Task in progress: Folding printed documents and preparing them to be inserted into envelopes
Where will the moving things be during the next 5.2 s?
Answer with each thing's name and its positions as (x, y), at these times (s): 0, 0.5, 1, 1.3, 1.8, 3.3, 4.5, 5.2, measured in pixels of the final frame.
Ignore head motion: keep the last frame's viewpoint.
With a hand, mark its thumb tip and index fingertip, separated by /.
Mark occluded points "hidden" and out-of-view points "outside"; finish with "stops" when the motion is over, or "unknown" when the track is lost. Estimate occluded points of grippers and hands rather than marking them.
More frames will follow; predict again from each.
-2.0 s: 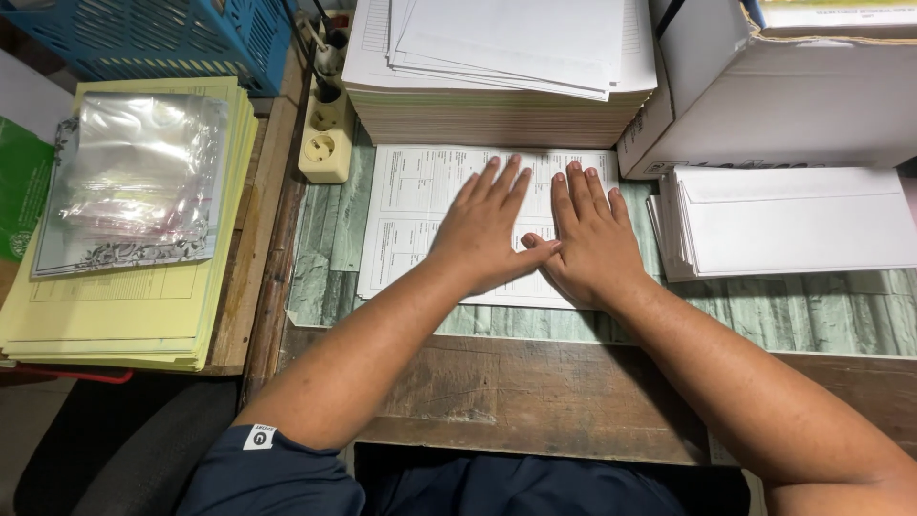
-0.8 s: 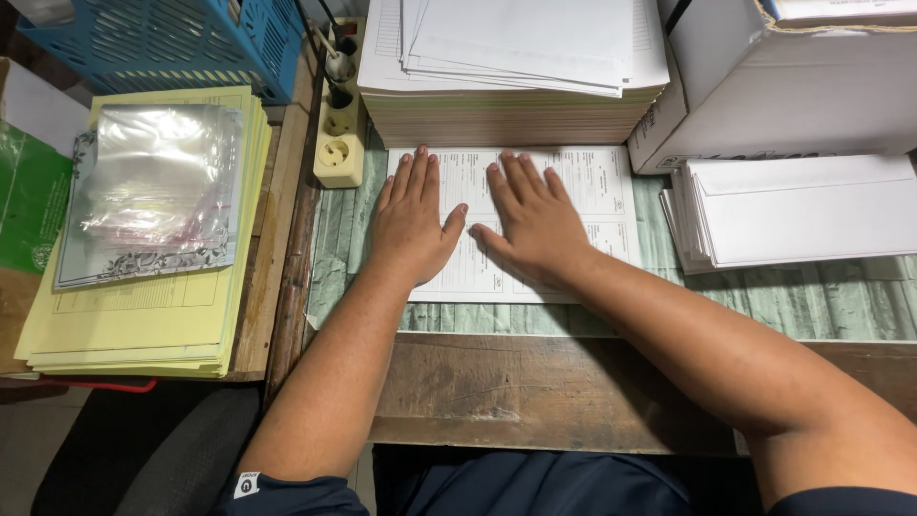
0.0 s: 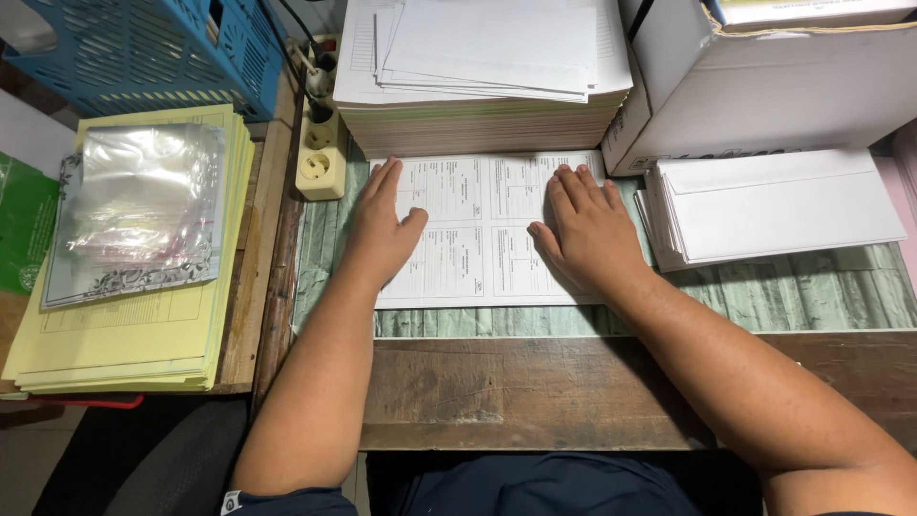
white envelope: (781, 205) (781, 205) (771, 200) (715, 177) (458, 181) (456, 157) (439, 167) (447, 203)
pale green printed form: hidden hidden hidden hidden hidden hidden (524, 141) (515, 12)
left hand: (416, 214)/(397, 165) (428, 214)/(435, 173) (432, 213)/(445, 182) (474, 237)/(478, 201) (477, 225)/(449, 267) (455, 210)/(462, 204) (424, 193)/(396, 163) (427, 216)/(434, 201)
right hand: (532, 224)/(553, 179) (703, 181)/(698, 165) (722, 178)/(715, 162) (762, 157)/(748, 129) (521, 172)/(519, 121) (513, 210)/(527, 171) (555, 165)/(559, 137) (560, 77)/(549, 8)

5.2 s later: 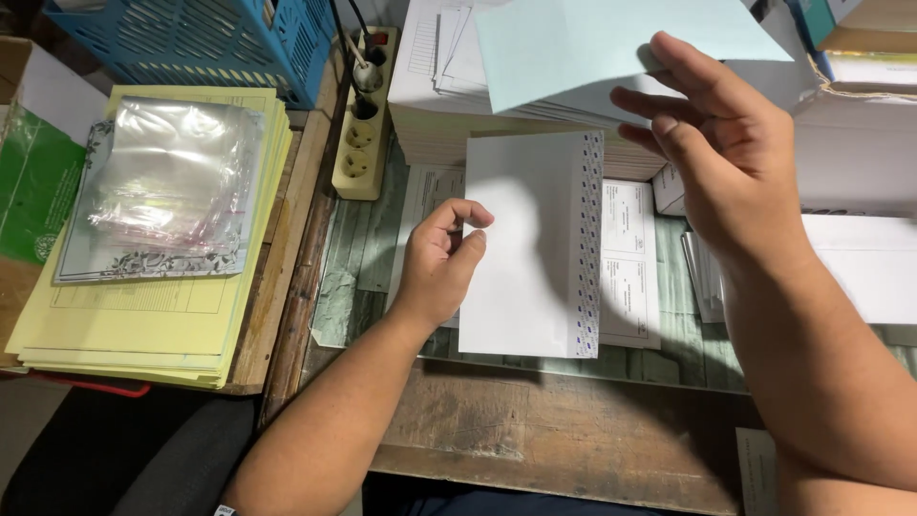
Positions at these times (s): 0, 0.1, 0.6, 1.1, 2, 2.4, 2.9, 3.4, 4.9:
white envelope: (530, 244) (532, 254) (581, 260) (556, 240) (561, 220) (548, 234) (591, 192) (534, 16) (570, 81)
pale green printed form: (623, 43) (614, 75) (521, 247) (482, 235) (503, 247) (504, 236) (473, 227) (456, 206) (561, 263)
left hand: (477, 238)/(488, 223) (481, 238)/(490, 226) (506, 244)/(519, 222) (464, 226)/(494, 210) (477, 246)/(493, 239) (482, 238)/(496, 222) (450, 218)/(491, 192) (433, 211)/(448, 185) (552, 284)/(539, 241)
right hand: (660, 119)/(663, 44) (677, 117)/(676, 74) (626, 237)/(562, 195) (617, 226)/(581, 214) (577, 205)/(578, 163) (581, 189)/(587, 196) (617, 176)/(616, 169) (613, 5)/(576, 29) (534, 285)/(561, 259)

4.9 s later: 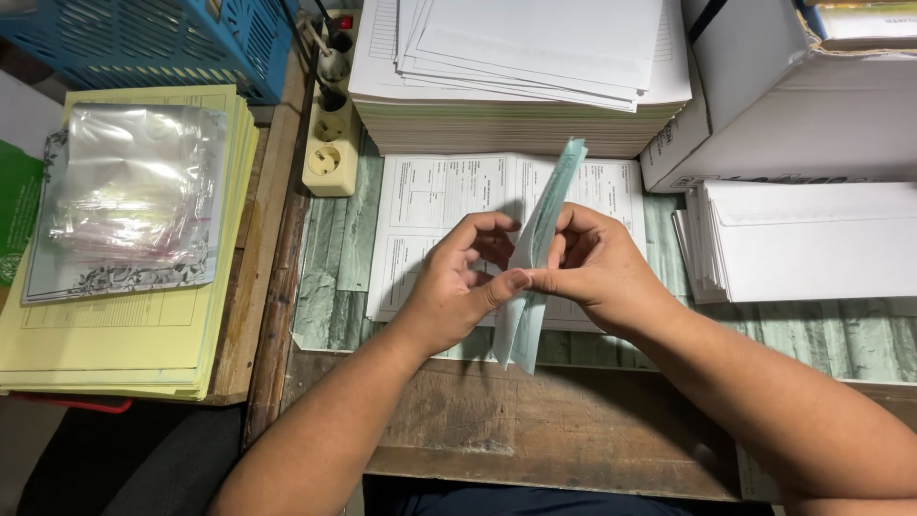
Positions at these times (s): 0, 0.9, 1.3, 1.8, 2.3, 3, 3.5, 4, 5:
pale green printed form: (539, 255) (523, 243) (530, 230) (526, 231) (524, 232) (513, 252) stops
left hand: (527, 280)/(515, 232) (458, 241)/(473, 201) (472, 269)/(492, 250) (457, 235)/(494, 257) (463, 248)/(484, 251) (408, 229)/(393, 184) (402, 228)/(374, 176) (529, 285)/(527, 224) (511, 255)/(491, 182)
right hand: (513, 279)/(540, 250) (576, 219)/(592, 198) (567, 222)/(570, 203) (584, 222)/(589, 202) (578, 231)/(581, 200) (621, 248)/(621, 149) (619, 239)/(605, 189) (533, 259)/(534, 200) (526, 263)/(548, 197)

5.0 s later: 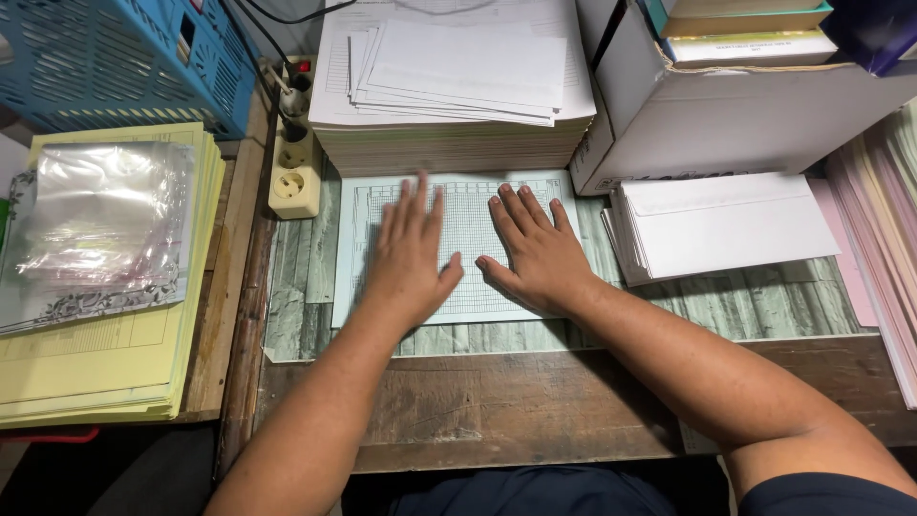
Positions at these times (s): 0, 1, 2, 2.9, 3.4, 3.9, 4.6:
left hand: (461, 252)/(439, 191) (482, 262)/(465, 203) (476, 276)/(473, 211) (474, 266)/(458, 213) (454, 248)/(382, 206) (376, 219)/(371, 185) (393, 220)/(397, 194)
right hand: (476, 259)/(491, 202) (476, 260)/(492, 202) (471, 259)/(475, 208) (467, 260)/(478, 203) (478, 266)/(520, 202) (623, 229)/(615, 212) (677, 217)/(671, 197)

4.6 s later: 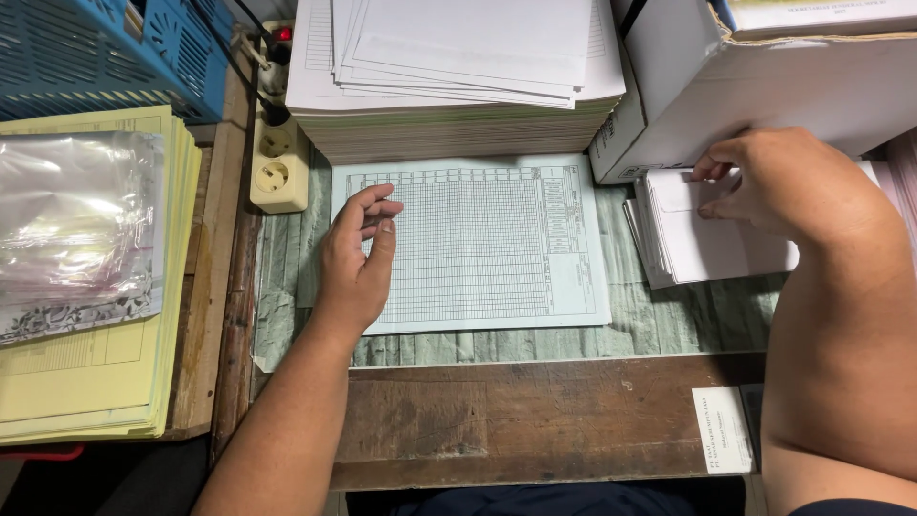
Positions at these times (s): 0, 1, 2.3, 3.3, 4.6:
white envelope: (752, 225) (706, 218) (433, 215) (439, 200) (428, 199)
left hand: (386, 224)/(390, 192) (460, 284)/(452, 231) (436, 261)/(448, 242) (436, 255)/(448, 238) (412, 234)/(362, 183)
right hand: (712, 213)/(706, 188) (744, 208)/(758, 185) (504, 232)/(481, 150) (493, 234)/(498, 206) (559, 157)/(571, 132)

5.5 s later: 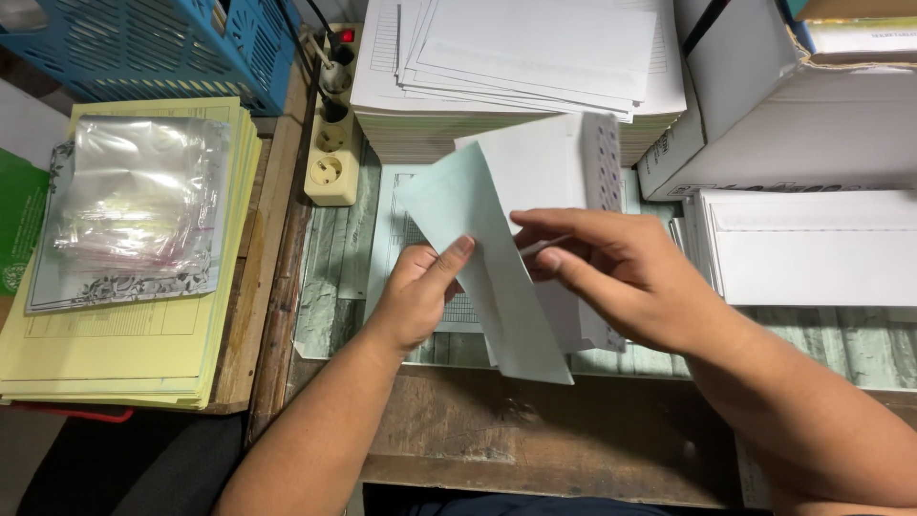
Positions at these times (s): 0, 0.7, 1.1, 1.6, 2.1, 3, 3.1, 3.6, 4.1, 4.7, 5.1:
white envelope: (552, 222) (537, 243) (589, 73) (532, 12) (545, 40) stops
pale green printed form: (487, 261) (470, 247) (436, 231) (444, 230) (477, 230) (528, 236) (524, 236) (496, 247) (508, 230) (520, 244) (519, 239)
left hand: (468, 241)/(425, 290) (445, 221)/(458, 216) (418, 209)/(428, 196) (426, 212)/(406, 211) (464, 224)/(470, 196) (521, 275)/(489, 229) (510, 271)/(491, 226) (499, 288)/(506, 234) (417, 225)/(428, 227) (416, 232)/(393, 191) (502, 245)/(496, 197)
right hand: (543, 262)/(513, 217) (574, 222)/(566, 211) (699, 28)/(695, 19) (551, 94)/(544, 82) (519, 263)/(524, 212) (503, 279)/(524, 247) (505, 277)/(525, 251) (515, 242)/(523, 235) (612, 231)/(637, 196) (632, 245)/(615, 211) (587, 246)/(574, 201)

